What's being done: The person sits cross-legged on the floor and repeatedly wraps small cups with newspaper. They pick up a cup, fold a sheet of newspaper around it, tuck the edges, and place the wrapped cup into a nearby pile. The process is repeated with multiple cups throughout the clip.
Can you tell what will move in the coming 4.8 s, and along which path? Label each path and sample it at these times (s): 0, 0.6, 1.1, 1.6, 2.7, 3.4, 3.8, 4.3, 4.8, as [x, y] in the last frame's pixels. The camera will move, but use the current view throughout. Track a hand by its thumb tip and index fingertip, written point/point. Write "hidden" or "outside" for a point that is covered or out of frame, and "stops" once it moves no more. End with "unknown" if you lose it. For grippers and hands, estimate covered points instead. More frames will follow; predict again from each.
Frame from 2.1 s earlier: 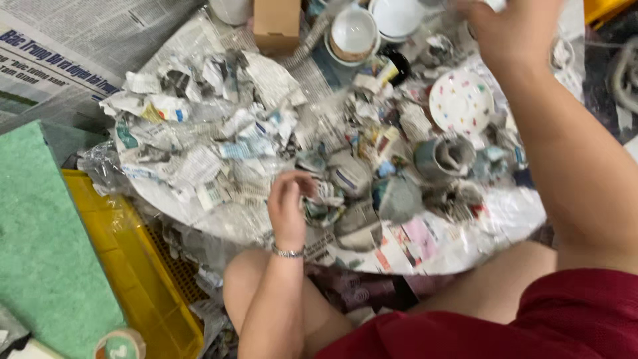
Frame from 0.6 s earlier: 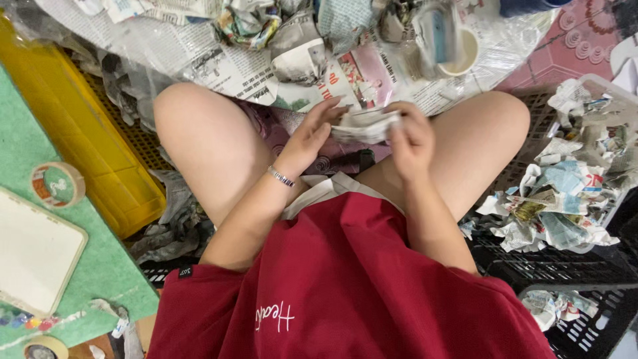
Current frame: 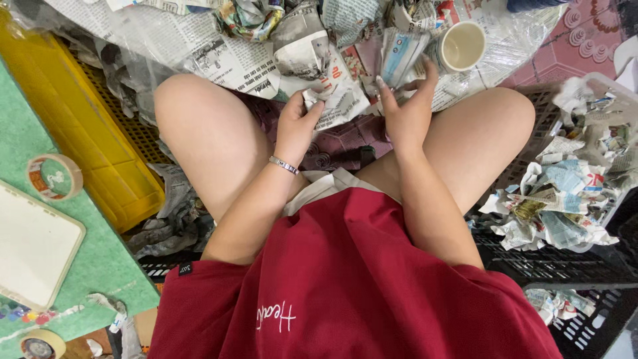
newspaper sheet: [334, 103] [318, 96] [338, 105] [330, 114] [349, 95] [299, 135] [319, 117] [335, 86] [351, 110]
folded newspaper with blue print: [402, 56] outside hidden hidden hidden hidden hidden hidden hidden
left hand: [321, 103]/[321, 92] [306, 97]/[309, 89] [321, 101]/[325, 96] [313, 96]/[321, 88] [315, 101]/[300, 71] [268, 75]/[277, 57] [291, 93]/[276, 64] [315, 110]/[302, 80] [327, 138]/[330, 114]
right hand: [382, 88]/[422, 62] outside [346, 111]/[350, 83] [352, 116]/[356, 110] [405, 85]/[405, 82] [345, 130]/[338, 121] [345, 115]/[346, 110] [382, 87]/[377, 85] [403, 84]/[400, 80]

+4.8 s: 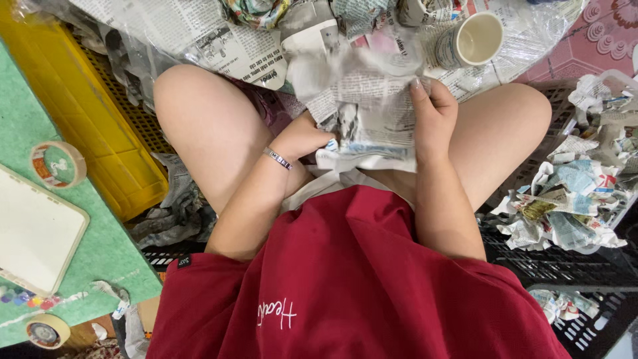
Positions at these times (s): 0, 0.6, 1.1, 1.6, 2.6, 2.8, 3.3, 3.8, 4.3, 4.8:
white ceramic cup with blue pattern: [471, 41] [471, 41] [470, 39] [447, 69] [395, 101] [369, 99] [374, 99] [402, 90] [386, 79] hidden
newspaper sheet: [361, 108] [352, 110] [301, 109] [278, 104] [321, 64] [334, 48] [347, 45] [378, 36] [368, 26] [370, 47]
left hand: [334, 136]/[338, 111] [339, 135]/[346, 121] [328, 94]/[334, 77] [320, 101]/[315, 86] [335, 79]/[327, 58] [344, 65]/[336, 57] [325, 61]/[323, 63] [355, 43]/[339, 7] [338, 58]/[334, 50] [354, 117]/[352, 111]
right hand: [417, 83]/[414, 80] [393, 95]/[400, 85] [435, 59]/[516, 29] [425, 86]/[476, 57] [392, 129]/[393, 79] [373, 126]/[377, 76] [378, 127]/[387, 83] [395, 115]/[406, 54] [384, 103]/[397, 59] [364, 103]/[384, 53]

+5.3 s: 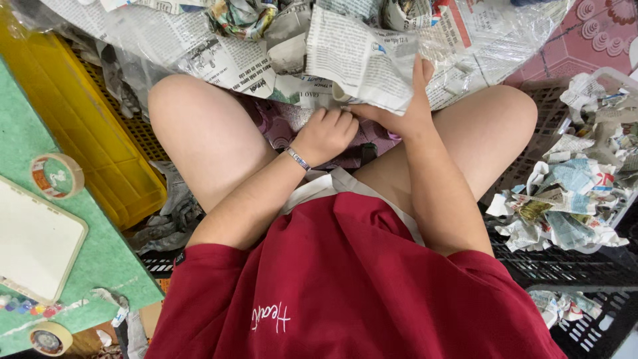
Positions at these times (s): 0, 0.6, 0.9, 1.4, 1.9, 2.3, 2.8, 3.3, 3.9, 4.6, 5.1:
white ceramic cup with blue pattern: hidden hidden hidden [353, 103] [359, 83] [358, 92] hidden hidden hidden hidden hidden
newspaper sheet: [359, 62] [360, 56] [351, 61] [348, 63] [355, 48] [345, 54] [352, 80] [359, 83] [368, 90] [371, 84] [373, 79]
left hand: [347, 129]/[350, 119] [341, 115]/[345, 92] [342, 125]/[345, 114] [344, 113]/[350, 107] [355, 104]/[350, 65] [352, 92]/[345, 68] [352, 123]/[347, 84] [348, 117]/[346, 71] [346, 131]/[350, 86] [351, 130]/[358, 79] [362, 130]/[360, 81]
right hand: [353, 111]/[370, 70] [360, 95]/[385, 59] [357, 106]/[376, 64] [362, 97]/[367, 65] [368, 94]/[371, 59] [360, 109]/[364, 69] [363, 77]/[362, 63] [368, 127]/[367, 75] [393, 67]/[396, 47] [386, 77]/[399, 77] [379, 130]/[381, 89]

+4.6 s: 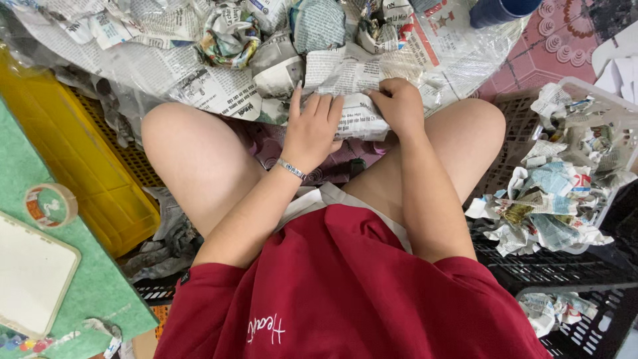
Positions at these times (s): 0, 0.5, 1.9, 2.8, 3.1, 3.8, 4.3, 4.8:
newspaper sheet: [354, 100] [354, 95] [355, 109] [353, 114] [353, 122] [337, 118] [350, 89] [358, 94]
left hand: [337, 144]/[340, 97] [348, 143]/[343, 98] [340, 136]/[340, 86] [333, 114]/[344, 88] [337, 117]/[353, 97] [324, 114]/[268, 76] [329, 149]/[297, 122] [327, 136]/[321, 111]
right hand: [369, 92]/[381, 92] [363, 143]/[362, 105] [357, 136]/[353, 94] [349, 139]/[359, 94] [359, 126]/[360, 104] [372, 127]/[360, 97] [384, 120]/[384, 86] [412, 107]/[371, 94]

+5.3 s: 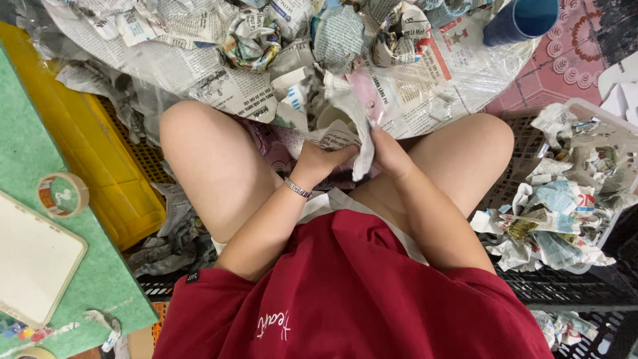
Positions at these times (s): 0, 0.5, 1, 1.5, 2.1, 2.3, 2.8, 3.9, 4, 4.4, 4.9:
newspaper sheet: [339, 122] [329, 117] [326, 113] [337, 117] [312, 118] [312, 115] [318, 111] [358, 138] [359, 137] [350, 143] [343, 142]
left hand: [353, 151]/[350, 139] [347, 143]/[340, 130] [332, 135]/[323, 117] [337, 144]/[315, 108] [330, 135]/[306, 111] [332, 139]/[316, 115] [311, 134]/[305, 108] [348, 167]/[340, 154] [343, 165]/[344, 153] [342, 159]/[342, 152] [362, 170]/[352, 156]
right hand: [375, 125]/[356, 119] [355, 160]/[356, 114] [373, 113]/[354, 117] [379, 110]/[354, 110] [333, 165]/[322, 131] [332, 164]/[321, 134] [326, 168]/[319, 140] [346, 167]/[367, 111] [346, 166]/[367, 111] [342, 168]/[350, 121] [345, 157]/[350, 118]

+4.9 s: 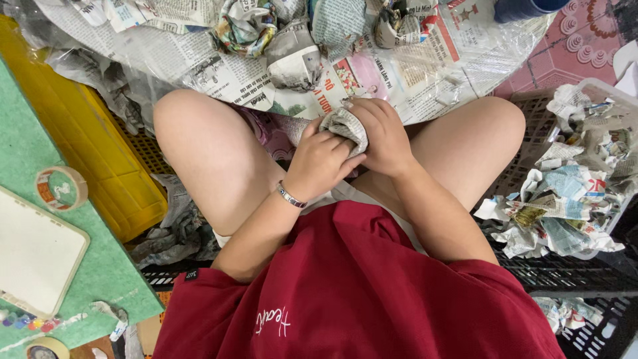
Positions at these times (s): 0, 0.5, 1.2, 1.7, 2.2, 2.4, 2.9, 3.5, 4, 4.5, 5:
newspaper sheet: [344, 130] [343, 128] [357, 173] [369, 183] [371, 180] [371, 177] [374, 174] [365, 171] [357, 158] [370, 137] [368, 121]
left hand: [364, 159]/[354, 144] [352, 154]/[341, 150] [344, 198]/[349, 136] [366, 203]/[369, 159] [369, 197]/[366, 169] [364, 190]/[358, 168] [366, 178]/[342, 174] [358, 182]/[359, 120] [358, 183]/[344, 114] [369, 163]/[379, 112] [358, 132]/[365, 90]
right hand: [346, 145]/[351, 104] [342, 157]/[345, 103] [377, 206]/[340, 166] [390, 199]/[346, 169] [391, 194]/[347, 166] [391, 191]/[346, 164] [390, 178]/[347, 158] [378, 181]/[338, 152] [373, 155]/[339, 134] [379, 106]/[354, 106] [377, 95]/[373, 86]

